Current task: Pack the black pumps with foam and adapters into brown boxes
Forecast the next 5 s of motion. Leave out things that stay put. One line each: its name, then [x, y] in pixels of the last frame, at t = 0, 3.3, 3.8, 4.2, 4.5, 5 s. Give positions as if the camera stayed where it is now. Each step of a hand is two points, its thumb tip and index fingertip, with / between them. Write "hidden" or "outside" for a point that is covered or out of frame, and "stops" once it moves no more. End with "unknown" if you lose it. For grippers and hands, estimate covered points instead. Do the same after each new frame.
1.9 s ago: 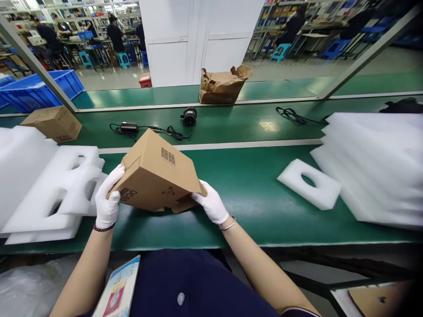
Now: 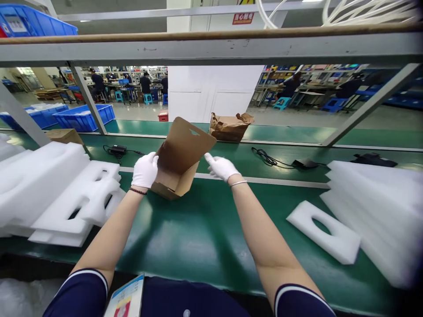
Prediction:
brown DC65 box with open lid: [177, 166] [192, 170] stops
small white foam square with round hole: [324, 231] [246, 224] [243, 233] stops
white four-hole foam sheet: [383, 185] [383, 185] outside outside [315, 200] [308, 214]
right hand: [202, 155]/[207, 162] [220, 232]/[232, 223] unknown

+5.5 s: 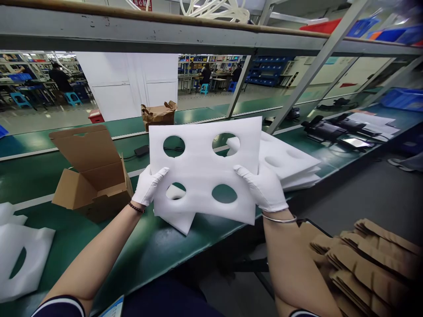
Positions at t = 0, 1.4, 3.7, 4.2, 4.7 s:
white four-hole foam sheet: [204, 170] [202, 185] [217, 165] stops
white four-hole foam sheet: [286, 158] [286, 158] hidden hidden [175, 174]
left hand: [167, 168]/[163, 164] [188, 194]/[187, 175] [193, 183]/[194, 177] unknown
right hand: [234, 164]/[238, 165] [215, 165]/[214, 161] unknown

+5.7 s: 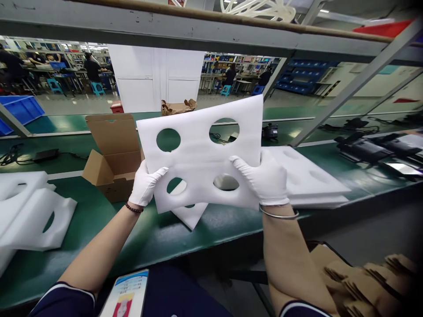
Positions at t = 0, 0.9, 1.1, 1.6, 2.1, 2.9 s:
white four-hole foam sheet: [201, 158] [174, 157] [182, 159] [201, 173] [201, 172] [183, 166]
left hand: [167, 166]/[157, 159] [163, 169]/[163, 168] [158, 167]/[166, 161] [168, 164]/[168, 164] [171, 166]/[162, 148] [167, 194]/[157, 170]
right hand: [231, 157]/[247, 161] [196, 179]/[218, 159] [215, 174]/[210, 171] [233, 168]/[233, 174] [230, 166]/[238, 154] [220, 193]/[205, 169]

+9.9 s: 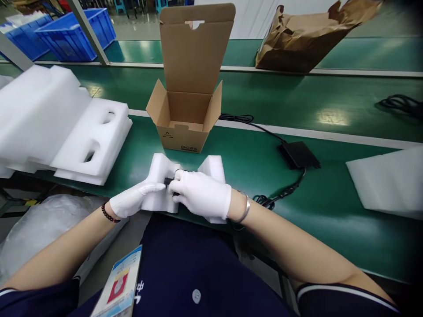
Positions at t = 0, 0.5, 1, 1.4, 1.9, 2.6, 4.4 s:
small white foam square with round hole: [213, 172] [213, 172] [229, 191] [229, 196] [232, 182] [227, 194] [219, 194]
white foam insert with oval slot: [160, 183] [173, 188] [175, 163] [176, 171] [179, 195] [173, 196] [171, 181]
black pump: [176, 183] [190, 181] [206, 191] [200, 198] [201, 191] [201, 194] [193, 188]
black power adapter with cable: [299, 155] [299, 155] [299, 155] [299, 155] [294, 172] [258, 207] [234, 179]
left hand: [169, 183]/[175, 178] [176, 175]/[187, 178] [220, 207]/[212, 168] [227, 224]/[226, 188] [249, 173]/[229, 162] [222, 169]/[226, 163] [174, 174]/[178, 176]
right hand: [173, 196]/[174, 196] [185, 207]/[185, 206] [238, 232]/[246, 216] [278, 220]/[276, 226] [198, 200]/[213, 186] [211, 226]/[212, 223] [213, 187]/[208, 177]

